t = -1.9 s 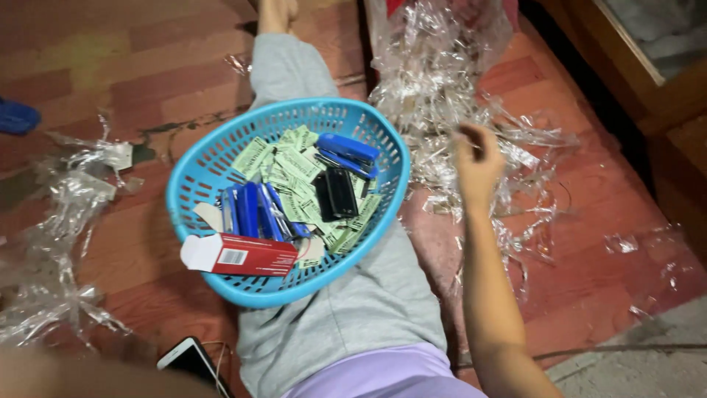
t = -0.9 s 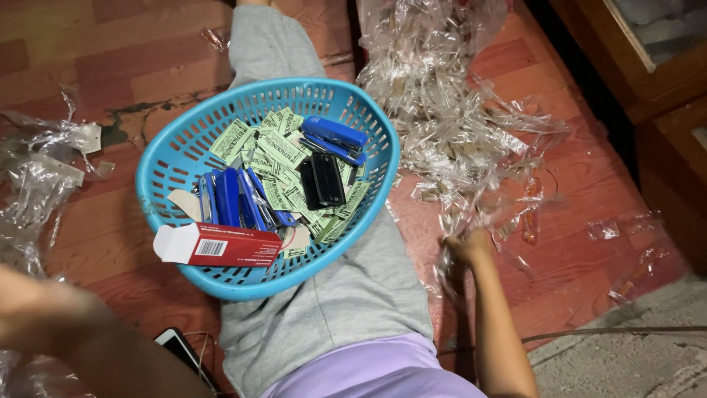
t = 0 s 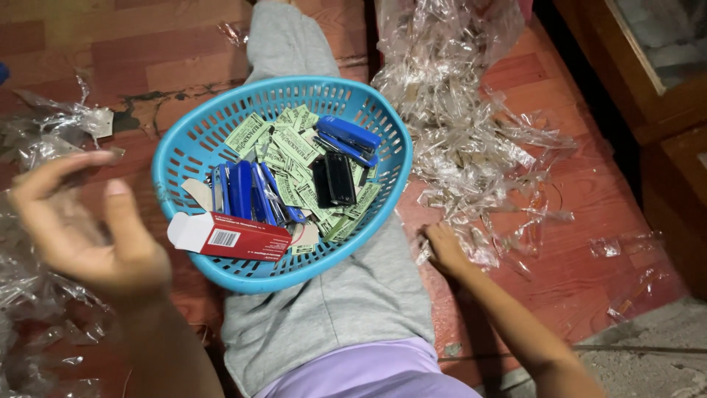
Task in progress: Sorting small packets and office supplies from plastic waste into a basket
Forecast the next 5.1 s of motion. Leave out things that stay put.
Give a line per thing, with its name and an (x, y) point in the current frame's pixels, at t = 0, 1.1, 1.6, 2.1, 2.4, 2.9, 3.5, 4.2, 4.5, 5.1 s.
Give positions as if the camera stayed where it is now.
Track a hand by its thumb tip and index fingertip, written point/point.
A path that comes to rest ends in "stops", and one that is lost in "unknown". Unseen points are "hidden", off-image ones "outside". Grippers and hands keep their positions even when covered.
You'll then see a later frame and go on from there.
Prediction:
bunch of clear plastic packets: (429, 245) (358, 160) (309, 172) (300, 194) (319, 174) (293, 172) (321, 196) (329, 169) (318, 164) (293, 182)
clear packet with orange contents: hidden (351, 216) (478, 190) (654, 266) (616, 295) stops
left hand: (109, 180)/(85, 161) (370, 157)/(365, 167) (326, 152)/(329, 159) (296, 144)/(298, 147) (329, 180)/(339, 179) (293, 157)/(315, 163) (313, 150)/(342, 159) (339, 192)/(350, 192) (348, 186)/(349, 177) (281, 139)/(295, 130)
right hand: (425, 240)/(422, 234) (384, 135)/(358, 114) (479, 178)/(491, 176) (655, 260)/(647, 255) (582, 242)/(609, 240) (488, 234)/(486, 234) (351, 216)/(339, 219) (380, 127)/(361, 98) (350, 139)/(336, 69) (347, 124)/(354, 111)

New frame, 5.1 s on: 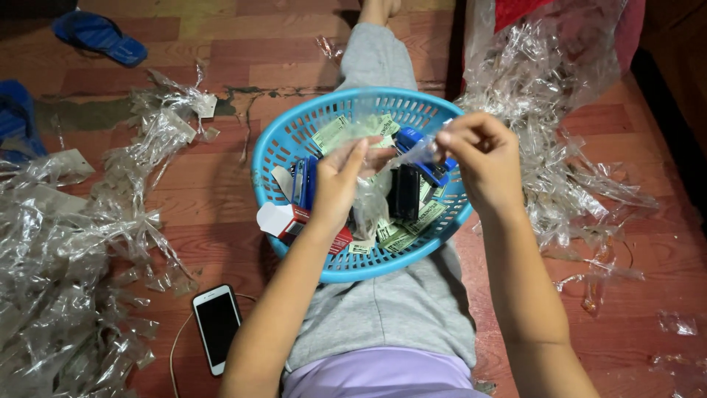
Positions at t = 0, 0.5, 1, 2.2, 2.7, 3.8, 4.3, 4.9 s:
blue stapler: (421, 155) (421, 155) (421, 155) hidden hidden hidden hidden (430, 140)
green printed label card: hidden hidden hidden hidden hidden (402, 150) (405, 139) (381, 129)
bunch of clear plastic packets: (370, 182) (379, 182) (391, 187) (382, 195) (348, 182) (362, 185) stops
left hand: (369, 142)/(382, 136) (377, 149)/(389, 149) (392, 166)/(418, 182) (403, 176)/(403, 162) (333, 144)/(353, 159) (352, 153)/(368, 170) (382, 158)/(385, 154) (364, 143)/(371, 146)
right hand: (434, 138)/(442, 127) (384, 145)/(393, 117) (412, 135)/(423, 120) (384, 156)/(396, 143) (368, 131)/(373, 118) (376, 164)/(396, 160) (384, 141)/(414, 144) (424, 158)/(442, 145)

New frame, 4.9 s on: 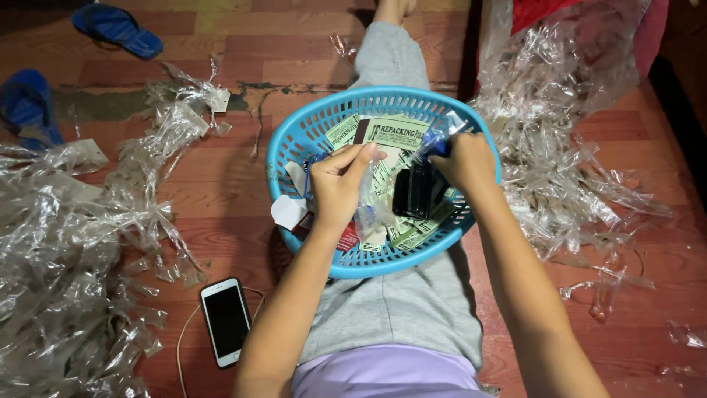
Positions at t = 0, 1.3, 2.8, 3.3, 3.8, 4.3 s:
blue stapler: (439, 144) (437, 133) (391, 143) stops
black hole punch: (412, 191) (412, 191) (448, 174) (486, 148) (443, 156) (440, 158)
green printed label card: (391, 133) (396, 159) (336, 118) (417, 153) (408, 156) (405, 156)
bunch of clear plastic packets: (372, 193) (385, 222) (361, 194) (385, 207) (380, 219) (379, 216)
left hand: (374, 147)/(381, 149) (396, 168)/(399, 168) (340, 139)/(347, 137) (403, 168)/(399, 167) stops
right hand: (432, 162)/(450, 150) (471, 94)/(425, 121) (467, 171)/(462, 157) (509, 133)/(487, 136) (440, 138)/(444, 140) (448, 120)/(449, 151)

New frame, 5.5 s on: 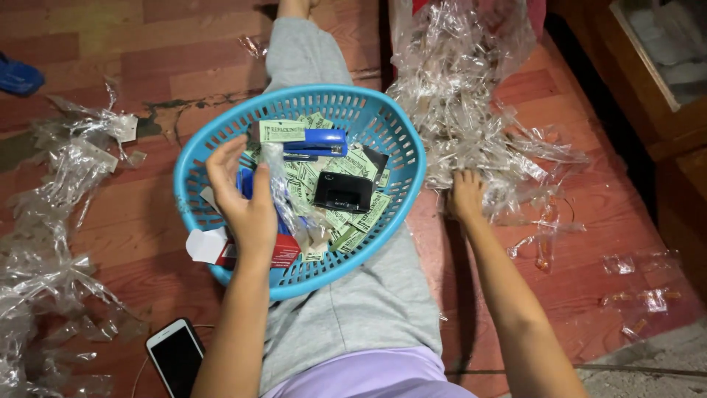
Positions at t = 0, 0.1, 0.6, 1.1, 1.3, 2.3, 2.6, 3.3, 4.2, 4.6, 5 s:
bunch of clear plastic packets: (481, 188) (481, 188) (496, 172) (454, 171) (424, 169) (354, 177) (352, 176) (318, 182) (300, 193) (311, 183) (320, 181)
left hand: (263, 165)/(235, 144) (264, 166)/(237, 145) (273, 168)/(259, 147) (401, 221)/(374, 138) (408, 199)/(395, 140) (362, 194)/(364, 164) (365, 196)/(367, 181) (348, 181)/(349, 158) (309, 146)/(338, 153) (315, 152)/(319, 149) (335, 161)/(334, 150)
right hand: (450, 191)/(455, 174) (459, 190)/(461, 176) (509, 166)/(502, 168) (431, 186)/(425, 167) (404, 177)/(395, 159) (471, 182)/(481, 129) (362, 212)/(354, 172) (419, 143)/(421, 154) (362, 171)/(362, 162) (321, 175)/(320, 182) (330, 168)/(317, 189)

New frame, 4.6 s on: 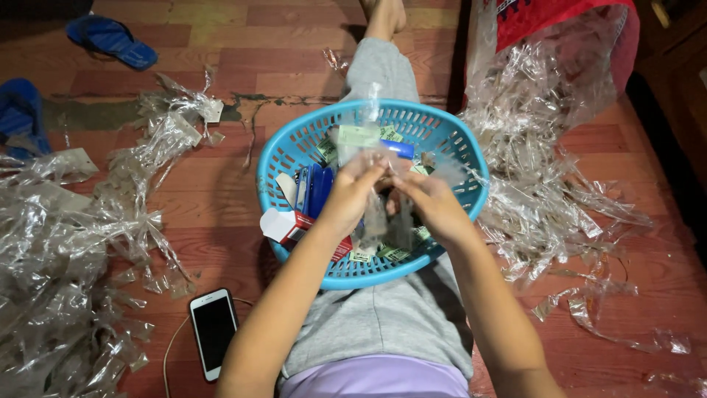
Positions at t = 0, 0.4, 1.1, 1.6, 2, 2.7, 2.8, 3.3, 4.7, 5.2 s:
bunch of clear plastic packets: (346, 168) (346, 168) (346, 168) (346, 168) (346, 168) (346, 168) (346, 168) (346, 168) (346, 168) (358, 183)
bunch of clear plastic packets: (381, 188) (390, 188) (383, 183) (395, 184) (392, 186) (400, 198) (402, 195) (404, 204) (389, 203) (356, 196)
left hand: (388, 161)/(392, 159) (407, 172)/(407, 162) (399, 165)/(404, 165) (404, 170)/(419, 174) (412, 173)/(412, 166) (407, 181)/(415, 180) (411, 177)/(424, 176) (418, 189)/(421, 209) (406, 174)/(404, 163) (355, 151)/(358, 143)
right hand: (391, 182)/(387, 189) (400, 178)/(383, 195) (526, 162)/(645, 147) (430, 161)/(441, 148) (429, 170)/(445, 169) (413, 167)/(428, 158) (416, 161)/(430, 146) (421, 167)/(433, 156) (398, 156)/(413, 148) (360, 146)/(371, 136)

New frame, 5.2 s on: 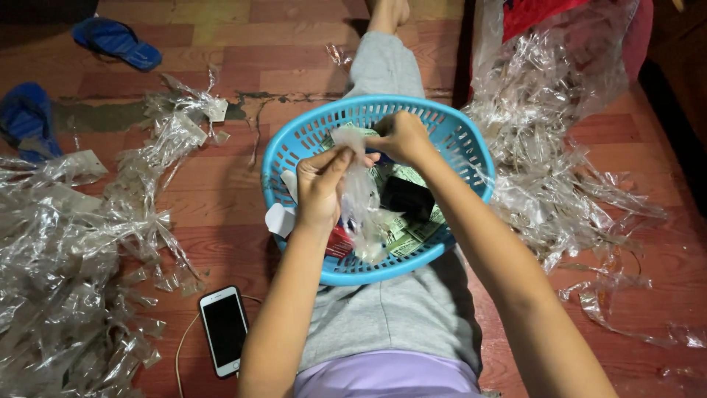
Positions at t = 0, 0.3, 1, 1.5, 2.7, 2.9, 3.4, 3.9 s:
blue stapler: (388, 148) (388, 148) (388, 148) (388, 148) (414, 122) (467, 111) (443, 125) (435, 120)
green printed label card: (365, 134) (376, 130) (426, 174) (401, 146) (363, 129) (391, 148) (407, 146) (396, 153)
bunch of clear plastic packets: (362, 183) (369, 193) (387, 216) (383, 210) (373, 198) (379, 199) (389, 217) (383, 218)
bunch of clear plastic packets: (360, 193) (357, 194) (379, 182) (378, 210) (369, 202) (377, 202) (387, 220) (379, 221)
left hand: (358, 148)/(361, 140) (349, 148)/(354, 145) (388, 155)/(385, 146) (390, 161)/(395, 160) (364, 147)/(362, 149) (374, 159)/(370, 160) (398, 162)/(401, 162) (395, 174)/(392, 168)
right hand: (364, 142)/(375, 131) (378, 137)/(385, 126) (428, 187)/(449, 175) (392, 150)/(417, 148) (405, 139)/(417, 115) (434, 114)/(462, 76) (474, 90)/(425, 112) (453, 82)/(432, 109)

